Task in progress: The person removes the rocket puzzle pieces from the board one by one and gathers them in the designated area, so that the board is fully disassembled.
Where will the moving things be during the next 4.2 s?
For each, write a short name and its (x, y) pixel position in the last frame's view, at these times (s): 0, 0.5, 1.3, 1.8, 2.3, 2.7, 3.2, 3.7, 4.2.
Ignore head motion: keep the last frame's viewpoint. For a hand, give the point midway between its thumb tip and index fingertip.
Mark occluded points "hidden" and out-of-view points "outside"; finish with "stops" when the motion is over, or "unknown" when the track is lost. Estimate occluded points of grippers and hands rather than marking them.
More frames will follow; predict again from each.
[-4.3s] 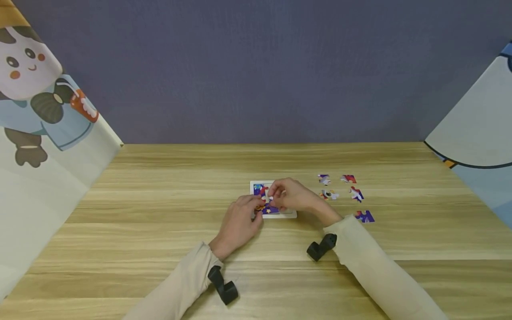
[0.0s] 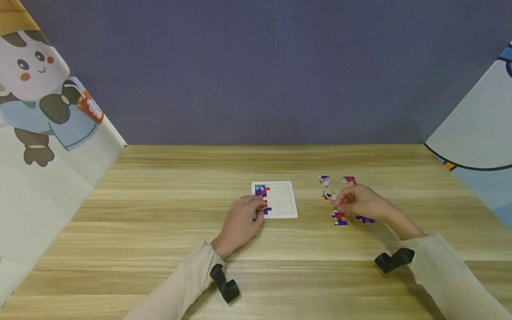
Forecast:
right hand: (341, 209) (335, 208) (313, 203) (302, 201) (289, 199) (279, 196) (273, 193) (269, 191) (268, 189)

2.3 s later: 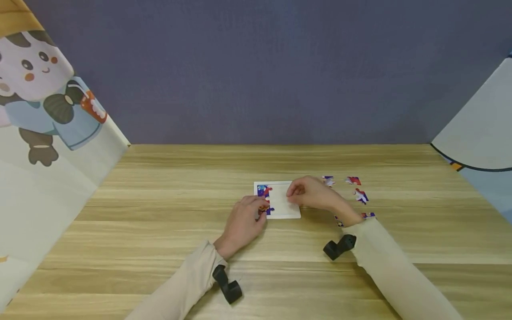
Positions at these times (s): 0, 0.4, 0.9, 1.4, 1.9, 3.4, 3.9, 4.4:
right hand: (292, 200) (282, 197) (276, 193) (272, 191) (271, 189) stops

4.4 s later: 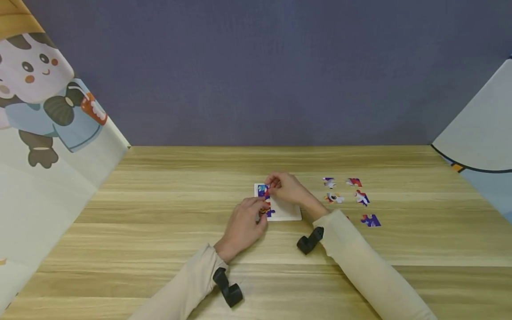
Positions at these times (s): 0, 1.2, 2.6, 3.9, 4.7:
corner puzzle piece with a blue planet: (263, 189) (263, 190) (293, 175) (304, 180) (305, 181)
right hand: (270, 189) (269, 186) (300, 173) (310, 177) (311, 177)

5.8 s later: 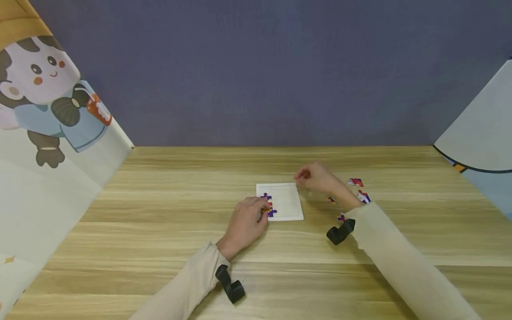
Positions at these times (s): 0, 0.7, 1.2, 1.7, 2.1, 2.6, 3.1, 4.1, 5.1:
purple edge puzzle piece with orange flame: (267, 198) (267, 198) (267, 198) (267, 198) (266, 200) (267, 200) (267, 199) (267, 199) (283, 196)
right hand: (299, 182) (282, 193) (274, 201) (274, 203) (273, 204) (273, 204) (272, 202) (271, 197) (286, 193)

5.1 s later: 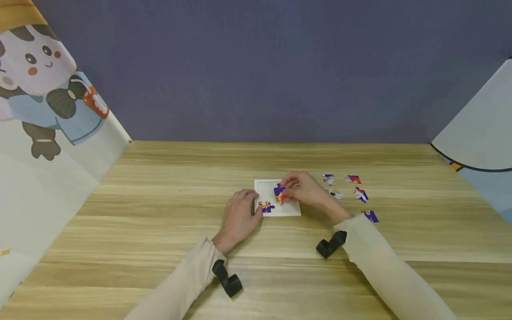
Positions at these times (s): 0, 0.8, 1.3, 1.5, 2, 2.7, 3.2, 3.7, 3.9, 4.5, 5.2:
purple edge puzzle piece with orange flame: (281, 194) (296, 186) (304, 188) (306, 190) stops
right hand: (285, 191) (301, 186) (309, 186) (311, 187) (312, 190) (315, 190) (314, 191) (316, 193) (316, 193) (312, 192) (294, 194)

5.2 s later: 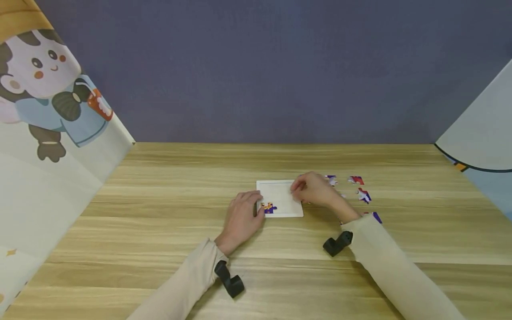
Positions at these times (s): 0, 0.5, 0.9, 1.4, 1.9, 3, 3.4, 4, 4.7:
right hand: (296, 194) (287, 197) (281, 200) (276, 206) (275, 209) (275, 209) (274, 207) (272, 206) (277, 204)

